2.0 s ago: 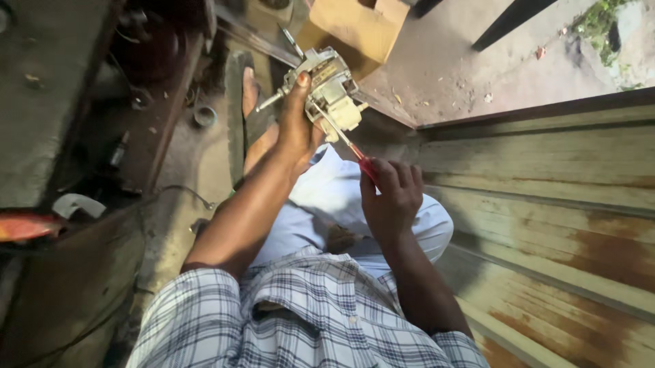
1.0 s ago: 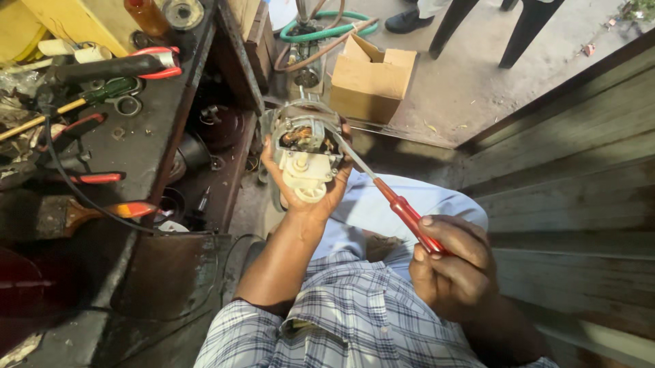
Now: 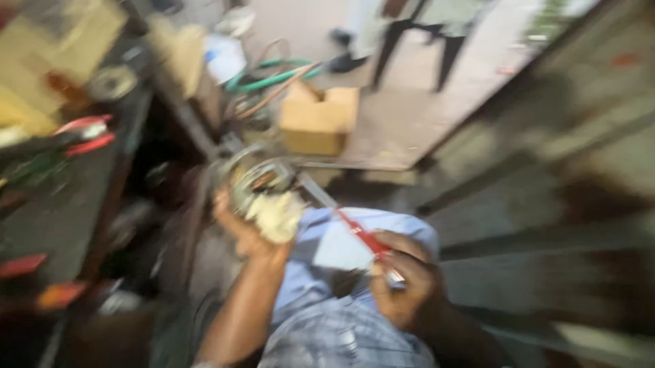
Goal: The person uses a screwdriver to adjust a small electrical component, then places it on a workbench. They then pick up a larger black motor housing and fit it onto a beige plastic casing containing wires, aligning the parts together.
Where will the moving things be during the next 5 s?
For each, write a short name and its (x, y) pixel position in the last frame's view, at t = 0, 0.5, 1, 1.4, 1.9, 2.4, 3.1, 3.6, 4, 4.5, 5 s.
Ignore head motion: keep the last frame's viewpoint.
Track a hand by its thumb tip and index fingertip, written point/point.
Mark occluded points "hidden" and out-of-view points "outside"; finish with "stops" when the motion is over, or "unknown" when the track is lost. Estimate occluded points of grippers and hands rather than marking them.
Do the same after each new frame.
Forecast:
small metal fan motor with white plastic gearbox: (264, 196) (247, 179) (254, 189) (258, 185) (298, 168) (299, 166) (303, 169) (305, 170) (306, 170) (299, 169) (297, 171)
red-handled flat screwdriver: (353, 227) (335, 204) (343, 212) (346, 202) (375, 181) (386, 201) (362, 220) (361, 221) (356, 225) (347, 230) (345, 231)
left hand: (216, 191)/(243, 162) (200, 182)/(231, 150) (205, 186)/(238, 158) (216, 179)/(244, 154) (253, 168)/(292, 152) (253, 165)/(293, 145) (261, 167)/(294, 148) (262, 168)/(298, 149) (267, 169)/(298, 151) (265, 169)/(290, 152) (265, 172)/(287, 155)
right hand: (372, 264)/(392, 251) (352, 249)/(364, 232) (359, 251)/(380, 228) (366, 236)/(385, 223) (410, 193)/(419, 176) (422, 220)/(451, 201) (394, 233)/(411, 226) (391, 234)/(408, 228) (385, 242)/(397, 239) (372, 253)/(385, 250) (370, 254)/(381, 253)

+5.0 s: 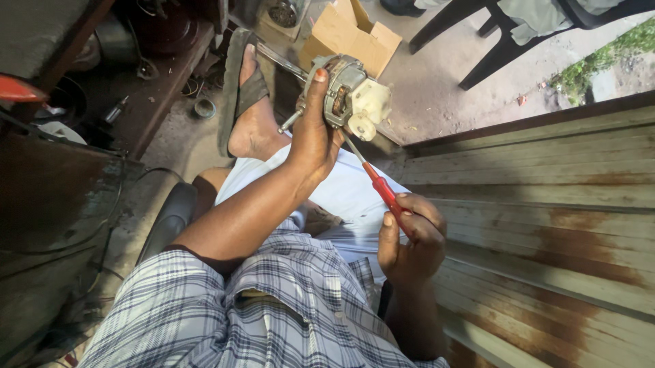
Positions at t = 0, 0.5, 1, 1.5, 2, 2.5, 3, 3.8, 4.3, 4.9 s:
small metal fan motor with white plastic gearbox: (347, 94) (346, 95) (351, 97) (346, 95) (341, 94) (339, 95) (328, 81) hidden hidden outside
red-handled flat screwdriver: (377, 181) (374, 181) (394, 174) (389, 177) (385, 175) (384, 175) (376, 165) (370, 145) (363, 135) outside
left hand: (318, 76)/(341, 70) (319, 76)/(337, 74) (318, 76)/(348, 69) (316, 76)/(342, 70) (312, 76)/(336, 69) (313, 81)/(334, 73) (295, 66)/(317, 57) unknown
right hand: (389, 213)/(408, 219) (385, 215)/(403, 219) (425, 205)/(445, 190) (416, 200)/(425, 196) (412, 202)/(423, 188) (401, 208)/(423, 195) (396, 190)/(427, 170) (408, 169)/(412, 156) (404, 155)/(404, 141) (317, 41)/(306, 26)

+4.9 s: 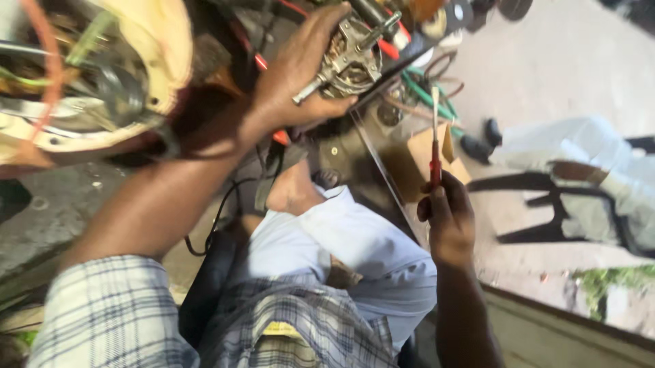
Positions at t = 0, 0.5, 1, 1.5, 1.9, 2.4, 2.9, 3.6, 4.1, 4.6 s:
small metal fan motor with white plastic gearbox: (350, 59) (343, 33) (356, 50) (357, 51) (357, 52) (364, 59) stops
red-handled flat screwdriver: (435, 155) outside outside stops
left hand: (346, 102)/(339, 11) (354, 82)/outside (357, 94)/outside (357, 92)/outside (356, 93)/outside (359, 101)/(359, 1) (358, 98)/(358, 0) (355, 99)/(358, 5) (354, 95)/(354, 1) (353, 100)/(357, 6)
right hand: (441, 190)/(435, 175) outside outside outside/(416, 5) (400, 3)/(419, 3) (398, 20)/(413, 24) (402, 16)/(420, 33) (402, 19)/(419, 38) (394, 28)/(407, 21) (403, 23)/(418, 35)

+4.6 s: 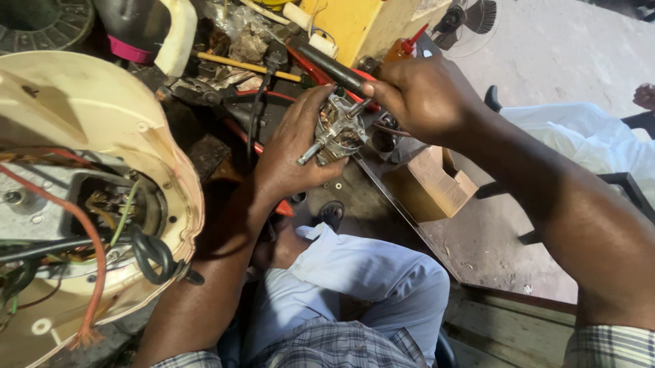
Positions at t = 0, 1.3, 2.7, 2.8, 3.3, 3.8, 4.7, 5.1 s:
small metal fan motor with white plastic gearbox: (341, 126) (311, 127) (291, 140) (292, 141) (310, 127) (314, 142) (316, 130) (311, 128)
left hand: (340, 162)/(327, 85) (316, 120)/(275, 92) (299, 152)/(268, 104) (304, 152)/(271, 101) (320, 129)/(274, 74) (326, 147)/(276, 81) (331, 154)/(288, 82) (325, 165)/(284, 82)
right hand: (370, 93)/(386, 97) (318, 157)/(333, 111) (293, 192)/(308, 136) (303, 195)/(318, 141) (309, 228)/(313, 213) (271, 236)/(270, 227) (326, 219)/(327, 220) (321, 98)/(309, 76)

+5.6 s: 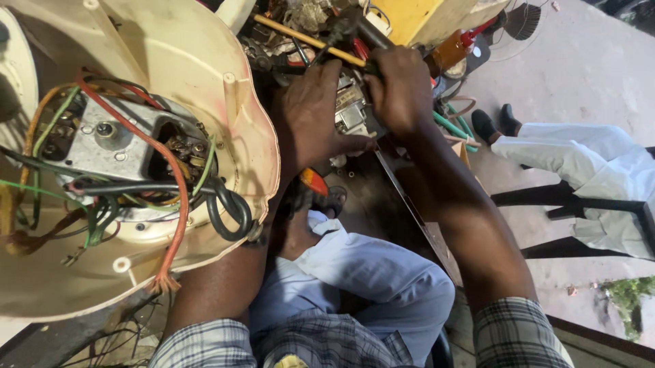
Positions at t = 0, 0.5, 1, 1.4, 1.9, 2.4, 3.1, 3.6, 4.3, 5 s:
small metal fan motor with white plastic gearbox: (350, 114) (347, 111) (342, 110) (338, 109) (340, 114) (342, 118) (349, 117) (348, 115) (353, 103) (353, 100)
long yellow-shaft screwdriver with green handle: (330, 50) (402, 158) (421, 208) (407, 196) (384, 191) (383, 193) (410, 86) (334, 29) stops
left hand: (369, 143)/(334, 57) (365, 128)/(329, 56) (365, 126)/(328, 51) (354, 91)/(325, 56) (341, 66)/(332, 60) (351, 70)/(345, 61) (351, 66)/(341, 65) (344, 54)/(332, 64) (332, 68)/(327, 67) (289, 63)/(285, 51)
right hand: (369, 79)/(372, 59) (421, 210)/(416, 207) (428, 241)/(420, 237) (407, 200)/(405, 199) (392, 196)/(392, 193) (392, 197)/(391, 194) (425, 134)/(429, 114) (394, 146)/(375, 74) (387, 99)/(379, 82) (396, 86)/(380, 82)

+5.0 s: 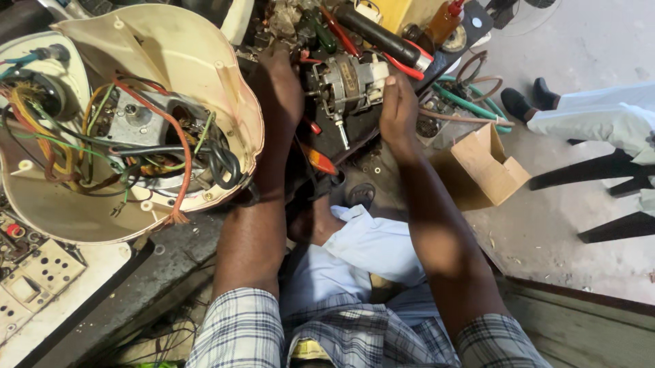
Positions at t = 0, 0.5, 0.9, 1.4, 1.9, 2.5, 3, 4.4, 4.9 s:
left hand: (290, 61)/(286, 50) (358, 83)/(349, 62) (358, 95)/(343, 62) (350, 94)/(321, 60) (347, 118)/(330, 62) (360, 116)/(319, 55) (372, 87)/(323, 66) unknown
right hand: (388, 62)/(374, 62) (380, 65)/(367, 66) (379, 71)/(373, 56) (380, 77)/(384, 53) (364, 109)/(375, 80) (368, 111)/(377, 86) (401, 120)/(382, 125) unknown

